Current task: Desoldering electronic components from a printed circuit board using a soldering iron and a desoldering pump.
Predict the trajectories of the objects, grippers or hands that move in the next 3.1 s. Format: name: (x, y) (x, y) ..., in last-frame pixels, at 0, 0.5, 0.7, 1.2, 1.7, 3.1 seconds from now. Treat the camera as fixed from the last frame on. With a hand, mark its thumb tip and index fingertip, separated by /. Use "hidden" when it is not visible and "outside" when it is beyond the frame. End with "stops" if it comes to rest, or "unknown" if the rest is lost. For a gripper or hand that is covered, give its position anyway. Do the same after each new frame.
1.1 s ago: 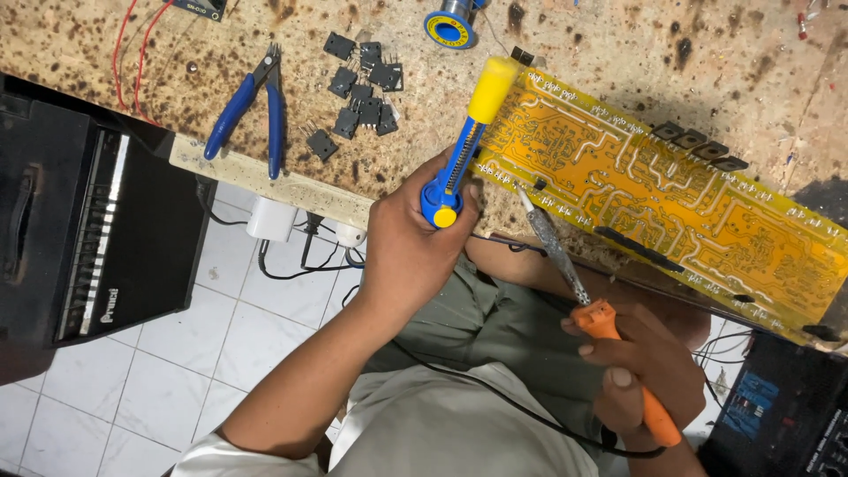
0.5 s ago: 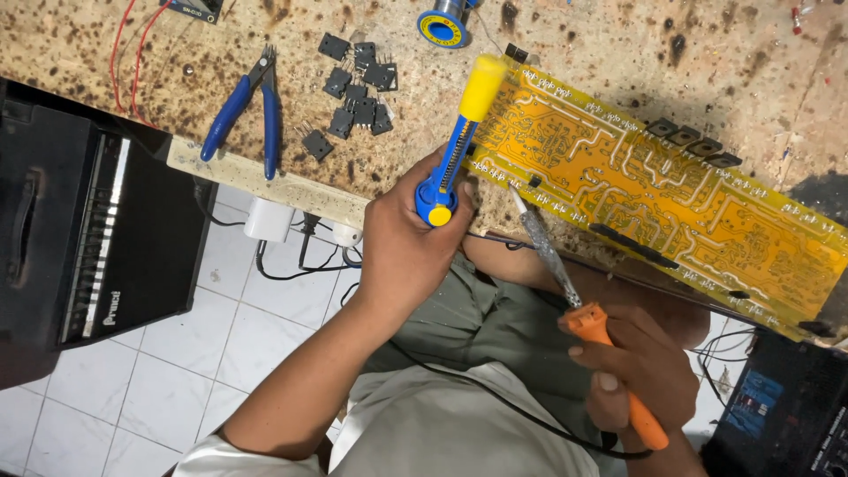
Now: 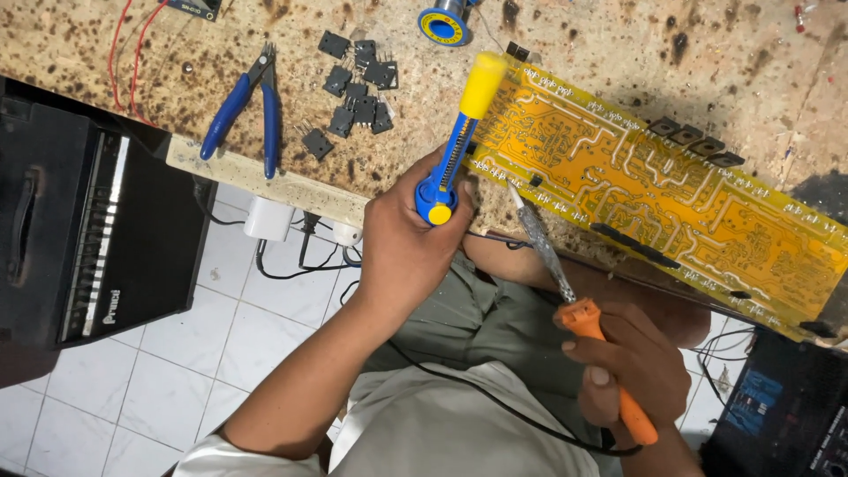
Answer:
blue and yellow desoldering pump: (447, 170) (406, 168) (299, 172) (320, 101) (377, 60) (505, 376)
orange-handled soldering iron: (579, 318) (582, 325) (578, 327) (570, 331) (577, 330) (694, 362)
left hand: (467, 186)/(463, 152) (455, 189)/(429, 163) (339, 220)/(352, 143) (312, 158)/(366, 71) (395, 109)/(422, 62) (594, 414)/(591, 428)
right hand: (602, 363)/(569, 349) (599, 363)/(569, 358) (588, 357)/(566, 353) (581, 378)/(562, 365) (588, 376)/(565, 367) (681, 377)/(633, 354)

